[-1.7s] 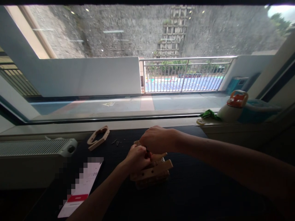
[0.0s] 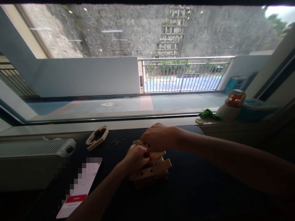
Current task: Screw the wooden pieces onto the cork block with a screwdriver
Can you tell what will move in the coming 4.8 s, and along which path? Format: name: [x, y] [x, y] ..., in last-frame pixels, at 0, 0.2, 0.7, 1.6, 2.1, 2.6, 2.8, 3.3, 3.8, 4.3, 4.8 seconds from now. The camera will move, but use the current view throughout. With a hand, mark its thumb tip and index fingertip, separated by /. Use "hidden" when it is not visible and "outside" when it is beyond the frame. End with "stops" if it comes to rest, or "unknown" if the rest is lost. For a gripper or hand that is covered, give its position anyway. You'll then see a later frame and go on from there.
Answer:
small black-handled screwdriver: [148, 147] [147, 150] [148, 150] hidden hidden hidden hidden [145, 148] [144, 144] [146, 141] [146, 145]
left hand: [150, 157]/[149, 162] [150, 157]/[149, 161] [150, 157]/[150, 160] [150, 157]/[149, 160] [151, 157]/[152, 156] [153, 159]/[150, 161] [153, 159]/[150, 160] [150, 157]/[149, 159] [147, 157]/[148, 157] [148, 158]/[149, 158] [149, 158]/[147, 160]
right hand: [149, 149]/[151, 148] [152, 150]/[152, 151] [152, 150]/[151, 150] [148, 153]/[148, 150] [150, 153]/[150, 152] [150, 154]/[152, 152] [149, 154]/[149, 150] [146, 155]/[145, 151] [143, 150]/[145, 148] [144, 144]/[147, 143] [144, 148]/[148, 147]

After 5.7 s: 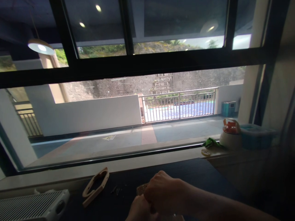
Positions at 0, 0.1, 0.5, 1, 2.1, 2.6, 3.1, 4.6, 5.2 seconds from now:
small black-handled screwdriver: [153, 200] [153, 201] [154, 205] hidden [154, 209] [162, 199] [160, 199] [152, 203] [153, 198]
right hand: [154, 208]/[157, 205] [154, 206]/[157, 204] [156, 208]/[157, 202] [157, 209]/[159, 203] [159, 207]/[159, 216] [162, 200]/[161, 208] [158, 203]/[162, 211] [155, 201]/[158, 207] [153, 198]/[159, 201]

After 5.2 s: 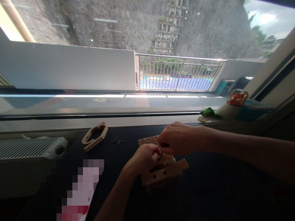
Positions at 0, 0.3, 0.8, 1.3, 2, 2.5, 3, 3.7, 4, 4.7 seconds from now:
small black-handled screwdriver: [163, 149] [168, 143] [179, 147] [176, 149] [170, 152] [168, 149] [165, 152] [164, 151] stops
left hand: [156, 154]/[161, 159] [160, 157]/[162, 158] [161, 158]/[163, 162] [163, 159]/[163, 164] [164, 159]/[161, 166] [162, 160]/[162, 166] [162, 158]/[161, 163] [164, 158]/[163, 155] [162, 158]/[162, 162] [160, 158]/[161, 160]
right hand: [163, 149]/[168, 151] [169, 146]/[171, 148] [180, 148]/[179, 150] [180, 150]/[177, 153] [174, 153]/[171, 156] [173, 150]/[167, 155] [170, 150]/[165, 157] [165, 154]/[168, 155] [166, 153]/[167, 152] [168, 152]/[169, 153]

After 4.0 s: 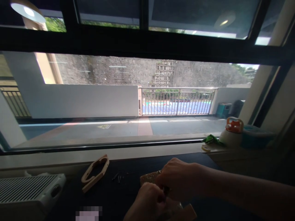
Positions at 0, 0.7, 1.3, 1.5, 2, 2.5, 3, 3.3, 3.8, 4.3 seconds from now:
right hand: [168, 195]/[170, 194] [171, 194]/[171, 195] [169, 192]/[168, 193] [167, 192]/[171, 193] [165, 192]/[166, 193] [169, 189]/[171, 192] [168, 189]/[167, 191] [164, 192]/[166, 190] [167, 194]/[169, 193] [172, 191]/[171, 193]

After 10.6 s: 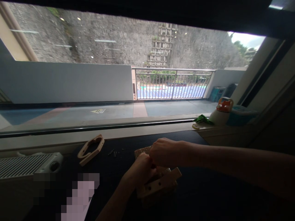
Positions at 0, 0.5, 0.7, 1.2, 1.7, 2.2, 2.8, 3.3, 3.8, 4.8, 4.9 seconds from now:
right hand: [158, 162]/[162, 164] [157, 161]/[160, 163] [157, 161]/[161, 163] [158, 161]/[161, 163] [159, 158]/[158, 159] [159, 159]/[159, 162] [158, 161]/[154, 159] [156, 160]/[158, 158] [154, 158]/[158, 158] [159, 159]/[160, 160] [159, 159]/[159, 160]

